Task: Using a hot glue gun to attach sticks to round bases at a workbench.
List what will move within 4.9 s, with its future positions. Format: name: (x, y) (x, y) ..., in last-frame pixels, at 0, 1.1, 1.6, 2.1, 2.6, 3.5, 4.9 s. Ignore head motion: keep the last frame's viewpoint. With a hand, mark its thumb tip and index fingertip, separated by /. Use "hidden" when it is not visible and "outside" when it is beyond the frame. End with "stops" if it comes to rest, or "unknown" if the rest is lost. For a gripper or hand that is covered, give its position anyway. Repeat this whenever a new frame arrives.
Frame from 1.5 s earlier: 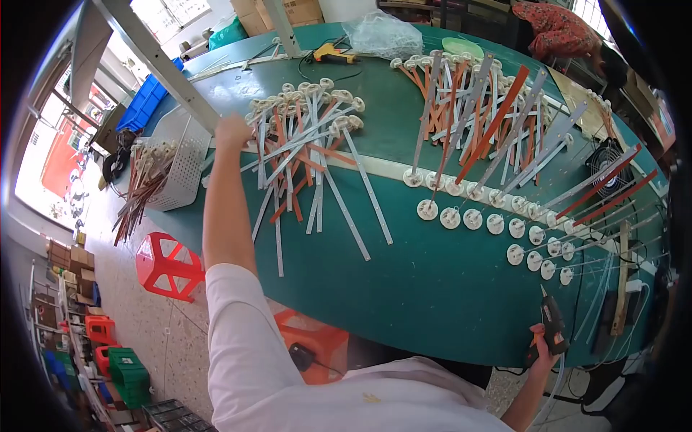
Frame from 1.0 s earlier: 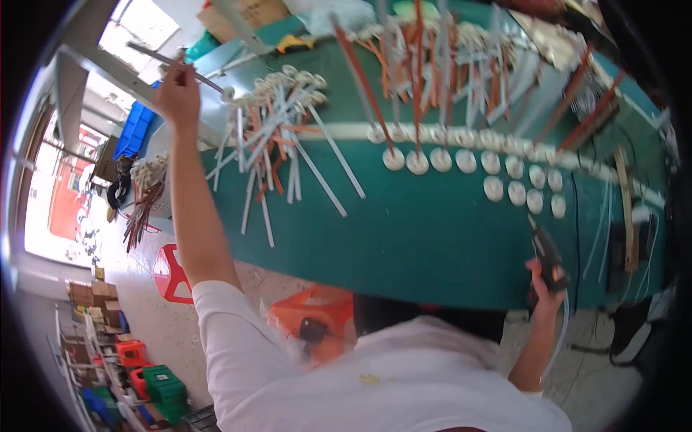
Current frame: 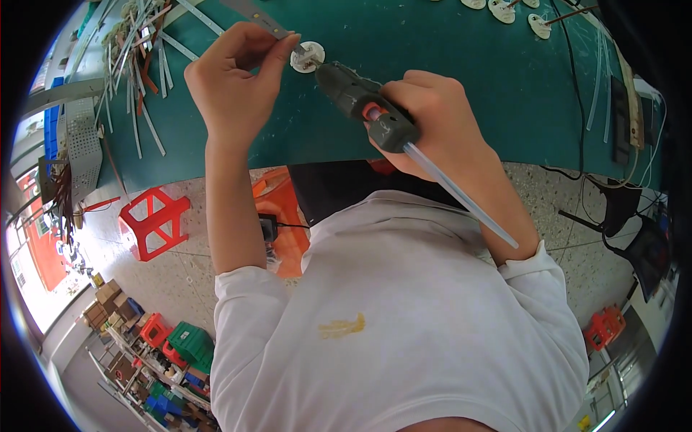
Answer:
dark green hot glue gun: (365, 105) (345, 109) (345, 106) (350, 109) (364, 95) (366, 93) (358, 103)
LED strip with round white base: (251, 11) (230, 0) outside outside outside outside hidden
left hand: (291, 39)/(280, 32) (292, 38)/(277, 44) (292, 38)/(275, 43) (291, 38)/(275, 43) (293, 36)/(284, 36) (294, 47)/(291, 41) unknown
right hand: (380, 127)/(385, 114) (369, 138)/(379, 119) (369, 138)/(377, 118) (367, 141)/(385, 126) (373, 125)/(385, 118) (375, 120)/(386, 117) (368, 126)/(383, 126)

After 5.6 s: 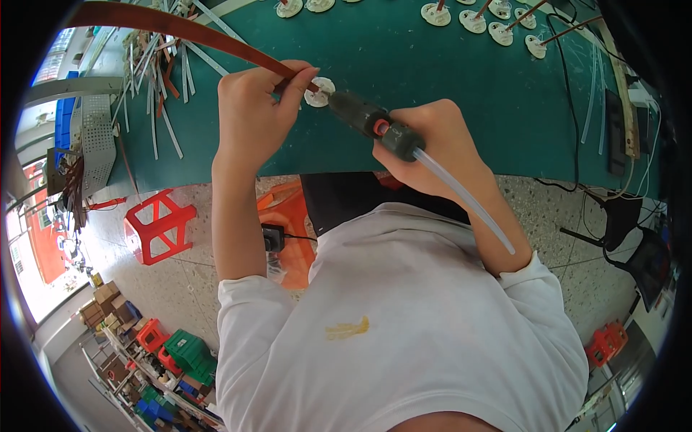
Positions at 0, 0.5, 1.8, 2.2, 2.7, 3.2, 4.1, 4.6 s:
dark green hot glue gun: (374, 122) (403, 113) (528, 107) (517, 102) (511, 96) (509, 98) (516, 93) (446, 103)
LED strip with round white base: (211, 38) (195, 12) outside stops
LED strip with round white base: hidden hidden hidden hidden (100, 56) (73, 62) (158, 61) (171, 59)
left hand: (310, 71)/(308, 68) (317, 59)/(313, 55) (140, 70)/(143, 69) (118, 52)/(114, 58) (88, 62)/(88, 60) unknown
right hand: (385, 144)/(396, 143) (414, 135)/(425, 133) (518, 125)/(515, 115) (504, 116)/(501, 116) (495, 108)/(493, 111) (494, 110)/(493, 114) (501, 110)/(497, 107) (433, 129)/(437, 121)

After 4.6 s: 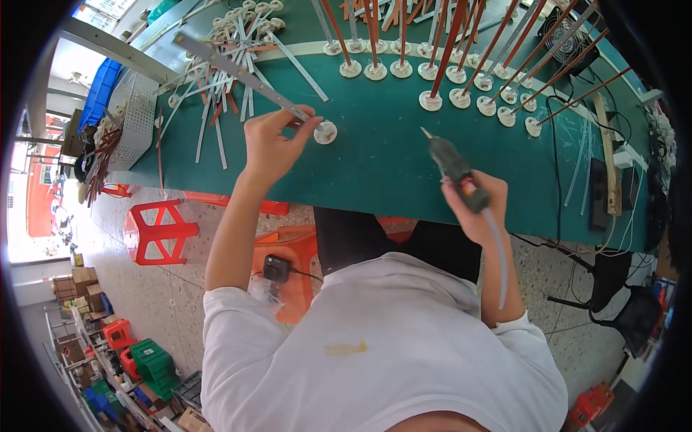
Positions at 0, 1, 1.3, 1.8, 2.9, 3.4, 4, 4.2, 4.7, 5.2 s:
dark green hot glue gun: (455, 170) (355, 161) (357, 168) (357, 166) (358, 169) (356, 167) (406, 189) (409, 177) (385, 184) (382, 185)
LED strip with round white base: (251, 80) (258, 64) (274, 94) (270, 91) (271, 98) (271, 98) (260, 86) (259, 69) (302, 94) (306, 99)
left hand: (314, 119)/(309, 110) (319, 120)/(307, 119) (323, 129)/(315, 132) (319, 127)/(312, 124) (235, 142)/(263, 133) (260, 125)/(280, 132) (325, 155)/(308, 118) (327, 147)/(316, 119) (343, 162)/(338, 136) (342, 161)/(339, 135)
right hand: (443, 189)/(447, 183) (359, 181)/(370, 177) (362, 191)/(368, 182) (358, 185)/(362, 178) (359, 188)/(366, 182) (361, 186)/(367, 178) (399, 215)/(400, 215) (404, 197)/(406, 194) (385, 201)/(396, 199) (383, 201)/(392, 197)

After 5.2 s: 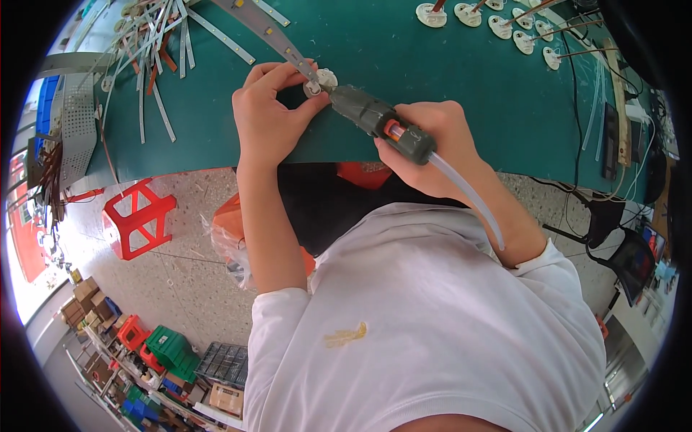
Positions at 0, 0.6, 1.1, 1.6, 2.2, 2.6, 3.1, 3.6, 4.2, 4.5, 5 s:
dark green hot glue gun: (381, 122) (378, 123) (374, 124) (374, 112) (365, 125) (373, 118) (375, 116) (381, 120) (394, 112) stops
LED strip with round white base: (259, 24) (215, 2) outside outside (218, 42) (214, 4) (212, 9) outside (271, 4) (275, 10) (291, 23)
left hand: (321, 96)/(313, 63) (321, 101)/(312, 66) (321, 100)/(312, 65) (324, 95)/(312, 60) (308, 104)/(308, 80) (311, 102)/(307, 70) (311, 99)/(296, 49) (318, 100)/(304, 46) (329, 94)/(305, 57) (335, 95)/(302, 65) (332, 92)/(304, 63)

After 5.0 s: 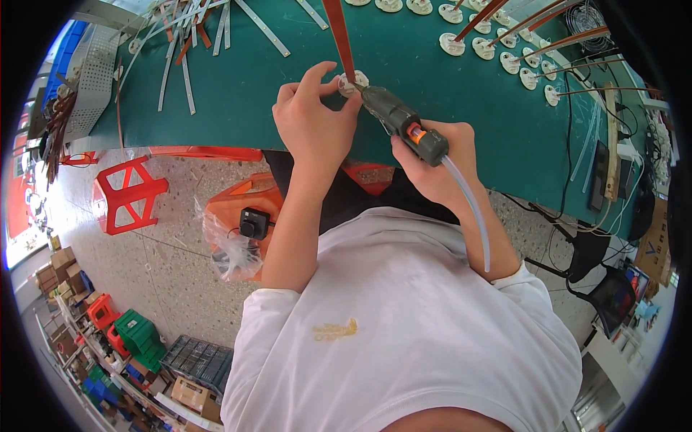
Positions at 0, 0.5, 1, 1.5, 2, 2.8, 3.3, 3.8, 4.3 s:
dark green hot glue gun: (402, 123) (402, 127) (406, 123) (405, 116) (528, 145) (529, 143) (528, 146) (525, 141) (416, 139)
LED strip with round white base: (337, 27) (339, 28) (331, 22) outside outside (428, 18) stops
left hand: (352, 99)/(334, 67) (349, 97)/(332, 66) (353, 98)/(333, 68) (353, 93)/(349, 44) (398, 51)/(392, 11) outside/(198, 3) outside unknown
right hand: (397, 141)/(405, 144) (398, 145)/(403, 145) (405, 142)/(412, 143) (411, 136)/(418, 139) (511, 157)/(509, 151) (515, 158)/(514, 146) (514, 160)/(515, 147) (509, 155)/(508, 144) (414, 159)/(422, 151)

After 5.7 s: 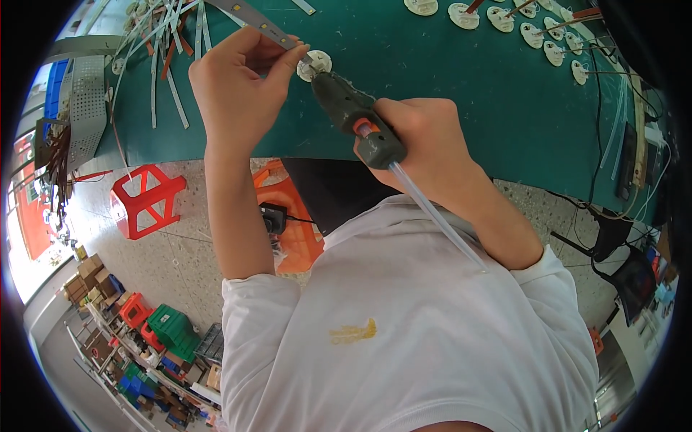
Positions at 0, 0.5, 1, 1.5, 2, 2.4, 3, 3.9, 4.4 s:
dark green hot glue gun: (355, 117) (344, 120) (345, 115) (351, 111) (348, 108) (350, 103) (353, 102) (359, 96) (361, 98)
LED strip with round white base: (243, 13) (223, 6) outside (180, 3) (197, 20) (181, 13) outside outside outside
left hand: (299, 48)/(290, 39) (296, 49)/(290, 41) (298, 48)/(290, 39) (302, 46)/(295, 38) (291, 37)/(283, 38) (295, 33)/(293, 28) (304, 28)/(306, 23) stops
right hand: (367, 141)/(378, 130) (368, 152)/(371, 131) (367, 145)/(377, 129) (370, 146)/(380, 130) (362, 141)/(375, 129) (358, 135)/(375, 125) (361, 131)/(379, 127) (364, 125)/(379, 124) (365, 126)/(381, 125)

